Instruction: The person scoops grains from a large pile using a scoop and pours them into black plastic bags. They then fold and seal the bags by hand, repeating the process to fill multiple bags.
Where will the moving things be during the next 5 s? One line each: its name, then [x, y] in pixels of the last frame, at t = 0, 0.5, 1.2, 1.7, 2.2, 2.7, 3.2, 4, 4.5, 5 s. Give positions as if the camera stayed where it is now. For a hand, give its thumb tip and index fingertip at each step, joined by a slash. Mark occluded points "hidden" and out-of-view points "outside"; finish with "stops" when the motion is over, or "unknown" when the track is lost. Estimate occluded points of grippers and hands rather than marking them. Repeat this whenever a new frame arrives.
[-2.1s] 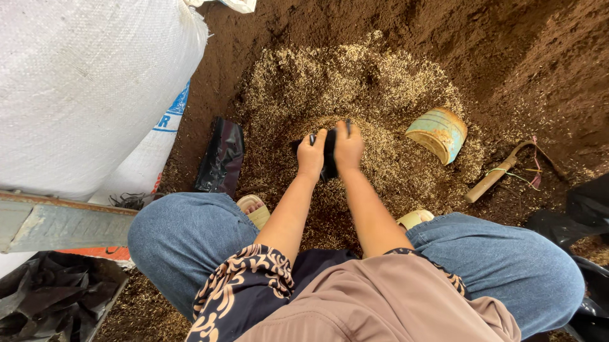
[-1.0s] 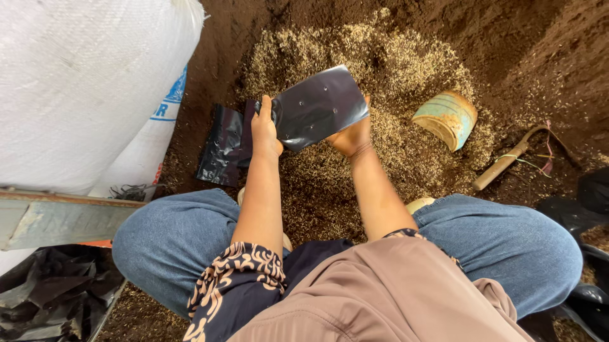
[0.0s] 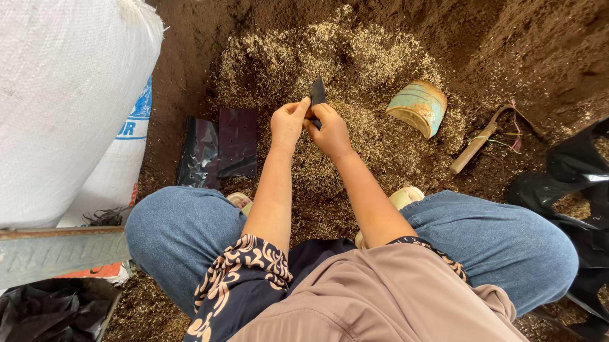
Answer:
black plastic bag: [317, 98] [311, 121] [322, 129] [312, 110] [319, 112] [348, 119] [360, 104] [330, 131] [324, 136] [326, 139]
left hand: [306, 103]/[307, 106] [297, 131]/[297, 133] [304, 124]/[303, 122] [310, 121]/[306, 124] [314, 115]/[316, 118] [323, 113]/[325, 115] [349, 116]/[345, 112] [319, 120]/[316, 117] [291, 136]/[292, 129] [310, 139]/[301, 135]
right hand: [306, 119]/[309, 115] [305, 138]/[308, 137] [325, 113]/[329, 105] [314, 113]/[312, 116] [327, 109]/[323, 114] [366, 118]/[373, 114] [365, 116]/[370, 105] [333, 122]/[362, 112] [363, 135]/[361, 122] [336, 138]/[343, 130]

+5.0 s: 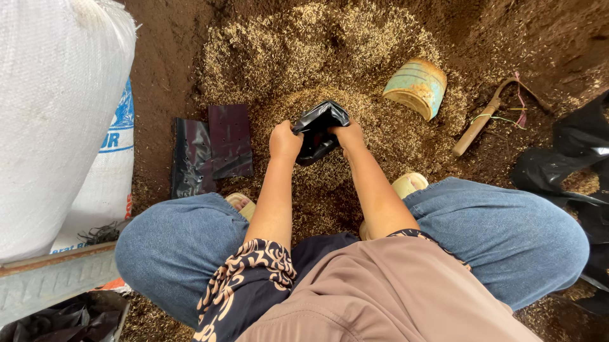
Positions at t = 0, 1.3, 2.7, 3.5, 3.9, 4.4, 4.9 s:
black plastic bag: [318, 131] [304, 117] [304, 121] [312, 126] [296, 129] [296, 132] [294, 122]
left hand: [300, 134]/[291, 130] [282, 127]/[273, 127] [278, 132]/[271, 122] [307, 133]/[278, 84] [277, 117]/[272, 114] [273, 128]/[267, 124] [276, 127]/[266, 127]
right hand: [329, 129]/[336, 119] [306, 143]/[297, 144] [297, 158]/[294, 119] [341, 114]/[338, 108] [296, 127]/[328, 82] [315, 126]/[320, 123] [312, 119]/[331, 86]

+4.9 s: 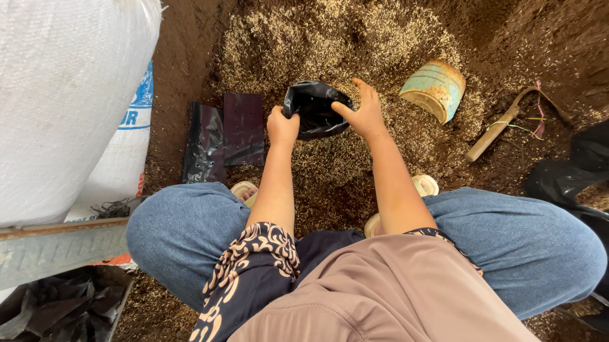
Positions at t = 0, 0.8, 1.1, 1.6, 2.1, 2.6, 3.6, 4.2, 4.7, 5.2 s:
black plastic bag: [317, 110] [323, 109] [323, 109] [323, 109] [323, 109] [323, 109] [329, 132] [334, 124] [315, 131] [314, 127]
teal and yellow plastic scoop: [434, 90] [434, 90] [434, 90] [460, 62] [461, 57] [377, 91] [395, 89] [359, 103] [325, 103] [394, 112]
left hand: [296, 115]/[287, 114] [263, 106]/[272, 104] [271, 82]/[266, 78] [316, 45]/[317, 39] [303, 60]/[298, 71] [331, 81]/[318, 86] [305, 121]/[303, 114] [312, 126]/[305, 120] [301, 128]/[291, 122] [298, 122]/[279, 113]
right hand: [334, 108]/[356, 77] [396, 109]/[397, 112] [429, 107]/[442, 86] [474, 61]/[478, 49] [469, 61]/[500, 22] [384, 91]/[399, 74] [402, 82]/[401, 90] [357, 89]/[367, 102] [312, 101]/[342, 69] [397, 105]/[429, 89]

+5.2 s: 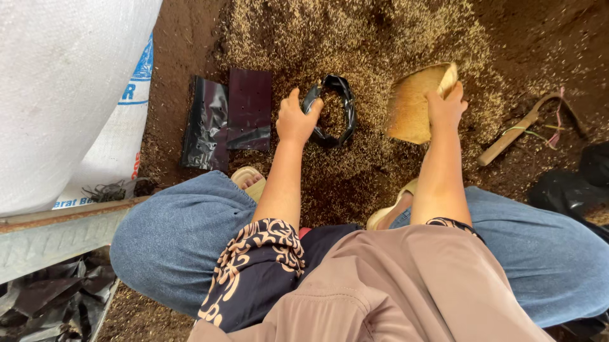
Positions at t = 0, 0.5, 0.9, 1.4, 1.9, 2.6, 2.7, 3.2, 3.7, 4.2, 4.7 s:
black plastic bag: [329, 111] [332, 110] [332, 110] [332, 110] [331, 108] [327, 113] [324, 117] [334, 108] [340, 97] [343, 97] [338, 107]
teal and yellow plastic scoop: [420, 103] [420, 138] [409, 146] [410, 147] [418, 110] [353, 86] [338, 80] [436, 87] [412, 97] stops
left hand: [313, 105]/[293, 93] [328, 159]/[294, 150] [367, 139]/[365, 146] [388, 143]/[382, 120] [317, 104]/[297, 82] [310, 104]/[303, 98] [306, 100]/[303, 98] [318, 95]/[304, 96] [308, 81]/[304, 82] [304, 77]/[300, 79] [304, 84]/[302, 83]
right hand: [424, 96]/[461, 81] [431, 137]/[456, 117] [419, 142]/[443, 131] [422, 138]/[427, 133] [426, 105]/[429, 105] [343, 88]/[376, 62] [328, 95]/[358, 57] [406, 96]/[459, 69] [375, 93]/[377, 92] [384, 89]/[388, 87] [365, 100]/[368, 97]

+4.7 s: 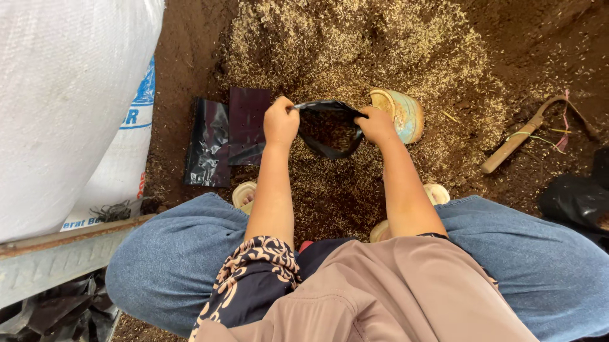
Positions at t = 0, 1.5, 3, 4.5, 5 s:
black plastic bag: [329, 128] [329, 126] [329, 126] [332, 116] [325, 121]
teal and yellow plastic scoop: [400, 116] [426, 101] [384, 105] [364, 124] [364, 124]
left hand: [295, 108]/[292, 108] [340, 95]/[326, 92] [315, 140]/[308, 150] [294, 114]/[291, 124] [292, 110]/[288, 120]
right hand: [356, 120]/[359, 117] [431, 123]/[449, 94] [399, 108]/[403, 88] [371, 104]/[375, 100] [368, 111]/[373, 106]

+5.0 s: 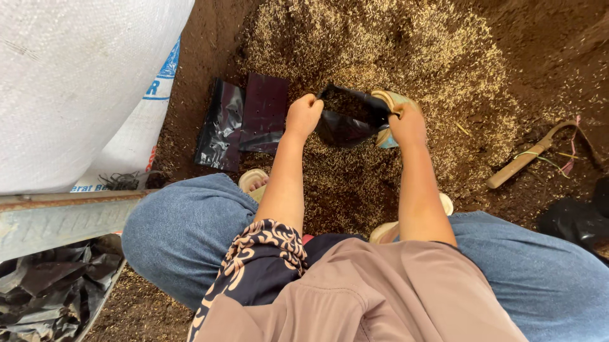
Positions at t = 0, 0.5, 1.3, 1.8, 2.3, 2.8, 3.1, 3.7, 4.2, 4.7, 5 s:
black plastic bag: [349, 117] [356, 99] [358, 103] [354, 99] [348, 107] [354, 107] [350, 107] [357, 130] [355, 126] [370, 137] [366, 143]
left hand: [320, 100]/[314, 110] [314, 104]/[317, 105] [331, 138]/[334, 140] [346, 101]/[330, 110] [335, 127]/[331, 129] [336, 125]/[332, 132] [341, 104]/[323, 94] [335, 136]/[312, 124] [341, 98]/[342, 96] [365, 136]/[371, 135] [375, 154]/[378, 154]
right hand: [392, 112]/[397, 109] [362, 110]/[365, 111] [355, 101]/[353, 107] [350, 108]/[348, 113] [350, 114]/[341, 119] [338, 128]/[335, 131] [365, 105]/[375, 100] [388, 124]/[398, 111] [360, 125]/[346, 118] [352, 139]/[351, 127] [357, 152]/[355, 153]

